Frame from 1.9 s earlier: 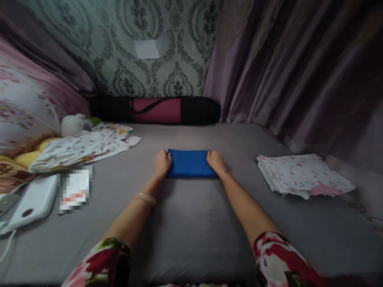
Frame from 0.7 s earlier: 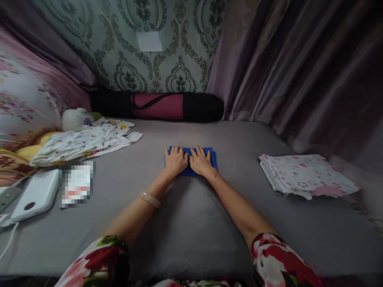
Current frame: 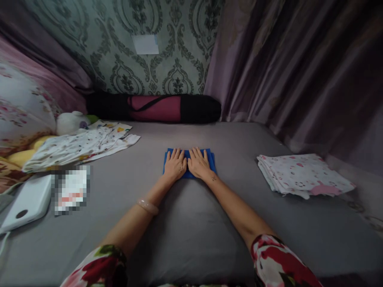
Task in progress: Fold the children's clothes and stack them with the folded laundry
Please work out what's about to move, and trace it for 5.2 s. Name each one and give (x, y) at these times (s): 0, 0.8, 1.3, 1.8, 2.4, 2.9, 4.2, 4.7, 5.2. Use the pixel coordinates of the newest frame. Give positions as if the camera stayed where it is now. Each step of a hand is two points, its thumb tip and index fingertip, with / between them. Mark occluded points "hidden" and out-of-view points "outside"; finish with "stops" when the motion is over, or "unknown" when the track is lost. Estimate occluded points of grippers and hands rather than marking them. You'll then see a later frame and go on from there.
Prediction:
folded blue garment: (189, 163) (189, 163) (189, 163) (191, 164) (189, 163) (189, 164) (190, 164) (189, 162) (192, 138)
left hand: (185, 159)/(183, 151) (183, 158)/(176, 150) (178, 158)/(172, 151) (169, 154)/(171, 151) (178, 154)/(176, 147) (182, 157)/(179, 150) (175, 154)/(173, 152) (175, 151)/(175, 147) (171, 134)/(174, 130)
right hand: (189, 159)/(189, 150) (194, 158)/(198, 150) (202, 157)/(206, 150) (176, 161)/(182, 152) (183, 158)/(186, 149) (193, 157)/(196, 149) (206, 154)/(207, 153) (208, 153)/(204, 147) (215, 139)/(210, 136)

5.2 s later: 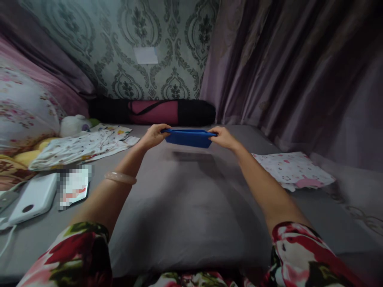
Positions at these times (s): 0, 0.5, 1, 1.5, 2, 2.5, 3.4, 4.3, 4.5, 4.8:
folded blue garment: (189, 138) (186, 160) (186, 161) (186, 160) (187, 161) (186, 161) (190, 161) (186, 161) stops
left hand: (169, 134)/(172, 131) (163, 170)/(173, 168) (167, 165)/(171, 167) (185, 159)/(183, 152) (183, 156)/(182, 150) (184, 157)/(180, 150) (171, 155)/(171, 150) (173, 157)/(168, 151) (166, 155)/(161, 159) (168, 158)/(164, 162)
right hand: (209, 138)/(205, 136) (211, 170)/(199, 165) (206, 168)/(199, 170) (187, 161)/(187, 153) (189, 157)/(190, 149) (190, 157)/(191, 150) (178, 156)/(182, 148) (202, 152)/(201, 149) (214, 157)/(212, 162) (205, 159)/(208, 164)

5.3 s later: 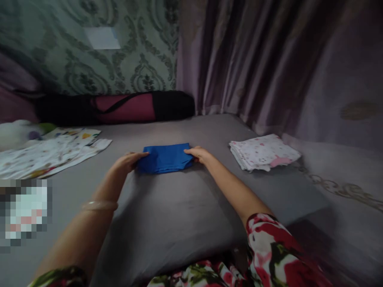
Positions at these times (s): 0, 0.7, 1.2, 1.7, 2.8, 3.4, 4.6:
folded blue garment: (166, 158) (296, 142) (295, 143) (293, 146) (290, 145) (303, 145) (236, 134)
left hand: (149, 154)/(145, 157) (208, 135)/(206, 135) (256, 144)/(251, 144) (255, 151)/(255, 151) (248, 145)/(246, 141) (197, 154)/(195, 153) (153, 157)/(157, 157)

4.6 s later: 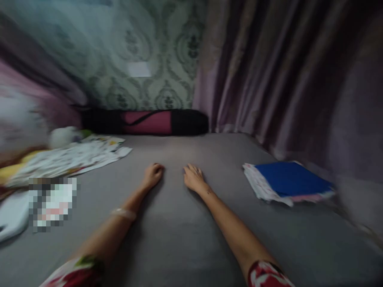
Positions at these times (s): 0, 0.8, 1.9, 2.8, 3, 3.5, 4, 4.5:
white baby shirt with hippo print: (63, 159) (63, 159) (69, 148) (139, 150) (142, 155) (161, 159) (178, 173) (173, 174)
left hand: (161, 170)/(165, 170) (118, 164)/(123, 161) (49, 132)/(52, 133) (139, 111)/(141, 113) (155, 125)/(155, 127) (155, 142)/(162, 134) (179, 159)/(181, 161) (180, 162)/(176, 166)
right hand: (186, 174)/(183, 170) (156, 180)/(158, 172) (155, 180)/(157, 172) (179, 153)/(181, 152) (162, 156)/(173, 146) (185, 145)/(183, 146) (199, 169)/(195, 171) (178, 161)/(179, 158)

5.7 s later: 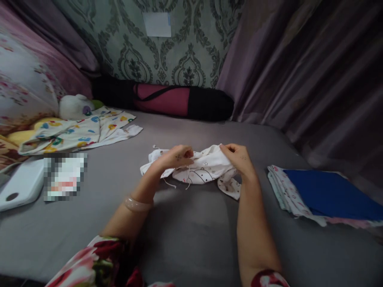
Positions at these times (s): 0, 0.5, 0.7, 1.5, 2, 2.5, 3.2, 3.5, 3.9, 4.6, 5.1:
white baby shirt with hippo print: (199, 166) (198, 162) (198, 163) (186, 169) (183, 156) (180, 128) (180, 147) (189, 158) (189, 154) (191, 130) (200, 136)
left hand: (192, 162)/(192, 159) (183, 142)/(184, 144) (187, 142)/(185, 145) (163, 136)/(166, 132) (152, 105)/(149, 113) (149, 97)/(155, 101) (149, 110)/(151, 113) (159, 116)/(157, 118) (171, 121)/(170, 123) (169, 102)/(167, 106) (170, 101)/(169, 103)
right hand: (220, 145)/(220, 151) (219, 146)/(219, 151) (220, 145)/(219, 150) (228, 128)/(226, 135) (232, 132)/(233, 128) (228, 115)/(225, 118) (238, 147)/(233, 142) (228, 136)/(229, 135) (230, 145)/(228, 142) (230, 108)/(233, 112) (240, 91)/(235, 100)

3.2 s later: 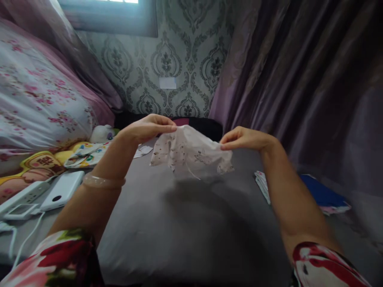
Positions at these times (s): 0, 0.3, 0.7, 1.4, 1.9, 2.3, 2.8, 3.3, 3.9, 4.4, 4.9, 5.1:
white baby shirt with hippo print: (190, 148) (195, 157) (195, 153) (194, 142) (200, 146) (199, 136) (193, 192) (189, 200) (190, 178) (190, 175) stops
left hand: (174, 129)/(173, 131) (177, 133)/(175, 134) (184, 135)/(183, 137) (181, 126)/(179, 128) (181, 125)/(180, 127) (176, 112)/(175, 112) (133, 111)/(137, 101) (178, 167)/(176, 171) (180, 153)/(178, 155) (183, 152)/(181, 154) (182, 150)/(180, 151) (183, 149)/(181, 147)
right hand: (221, 144)/(220, 145) (216, 141)/(218, 142) (218, 145)/(218, 146) (217, 127)/(219, 131) (221, 119)/(219, 124) (227, 112)/(225, 113) (252, 124)/(249, 127) (210, 171)/(209, 174) (206, 157)/(207, 159) (202, 154)/(202, 154) (201, 152)/(201, 152) (214, 152)/(213, 153)

